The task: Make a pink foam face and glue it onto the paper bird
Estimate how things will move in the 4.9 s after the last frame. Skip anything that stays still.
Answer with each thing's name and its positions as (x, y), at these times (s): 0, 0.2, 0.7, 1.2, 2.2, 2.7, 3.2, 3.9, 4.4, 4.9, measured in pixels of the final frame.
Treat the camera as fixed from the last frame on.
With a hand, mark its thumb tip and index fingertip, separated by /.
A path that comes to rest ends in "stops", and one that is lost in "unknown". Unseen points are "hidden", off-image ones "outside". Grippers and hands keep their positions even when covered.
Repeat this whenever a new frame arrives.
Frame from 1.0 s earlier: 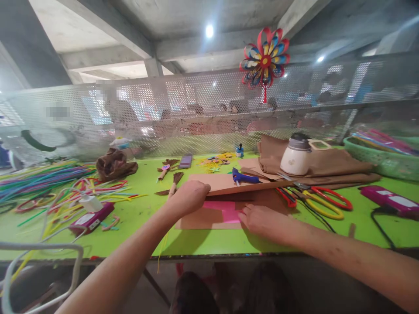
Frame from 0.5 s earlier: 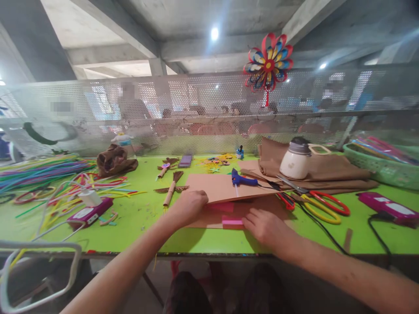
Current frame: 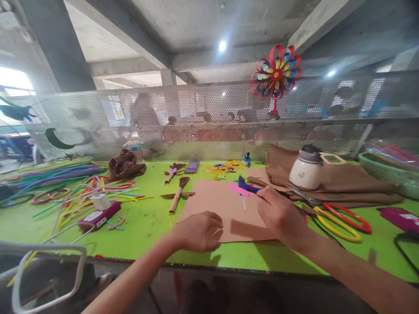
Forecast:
brown paper sheet: (226, 210) (232, 216) stops
pink foam strip: (241, 190) (227, 188) (232, 187) (223, 184) (220, 181) (220, 181) (210, 165) (219, 168) stops
scissors with red and yellow handles: (324, 212) (324, 212) (324, 212) (324, 212) (322, 208) (299, 208) (270, 208) (231, 205) stops
left hand: (225, 234)/(224, 226) (225, 193)/(231, 198) (223, 186)/(227, 188) (213, 185)/(217, 184) (213, 186)/(216, 185) (213, 183)/(216, 183) (199, 173)/(201, 169) (207, 175)/(211, 171) stops
right hand: (258, 204)/(247, 199) (242, 198)/(233, 193) (252, 187)/(246, 176) (250, 190)/(250, 190) (320, 203)/(324, 205) unknown

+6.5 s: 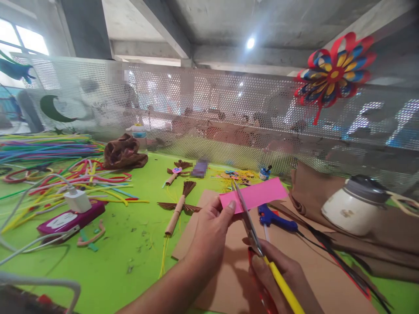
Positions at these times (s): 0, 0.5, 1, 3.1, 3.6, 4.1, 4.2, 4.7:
pink foam strip: (254, 195) (253, 197) (259, 195) hidden (280, 184) (278, 191) stops
small pink foam piece: hidden hidden hidden hidden hidden (274, 159) (267, 185) (268, 212)
scissors with red and yellow handles: (261, 253) (261, 253) (259, 251) hidden hidden hidden (282, 255) (304, 242)
right hand: (252, 254)/(245, 244) (250, 253)/(244, 247) (250, 245)/(242, 252) unknown

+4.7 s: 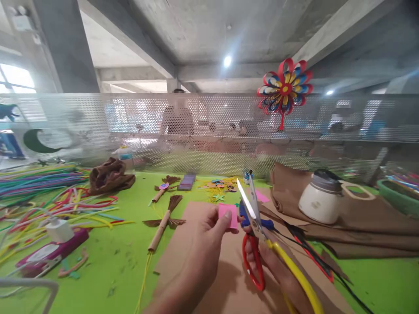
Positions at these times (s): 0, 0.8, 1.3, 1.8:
small pink foam piece: (228, 217) (231, 227) stops
scissors with red and yellow handles: (263, 239) (255, 260) stops
left hand: (232, 214)/(237, 220) (234, 224)/(236, 229) stops
right hand: (258, 242)/(248, 228) (246, 253)/(237, 262) (240, 268)/(236, 254) (243, 273)/(238, 251)

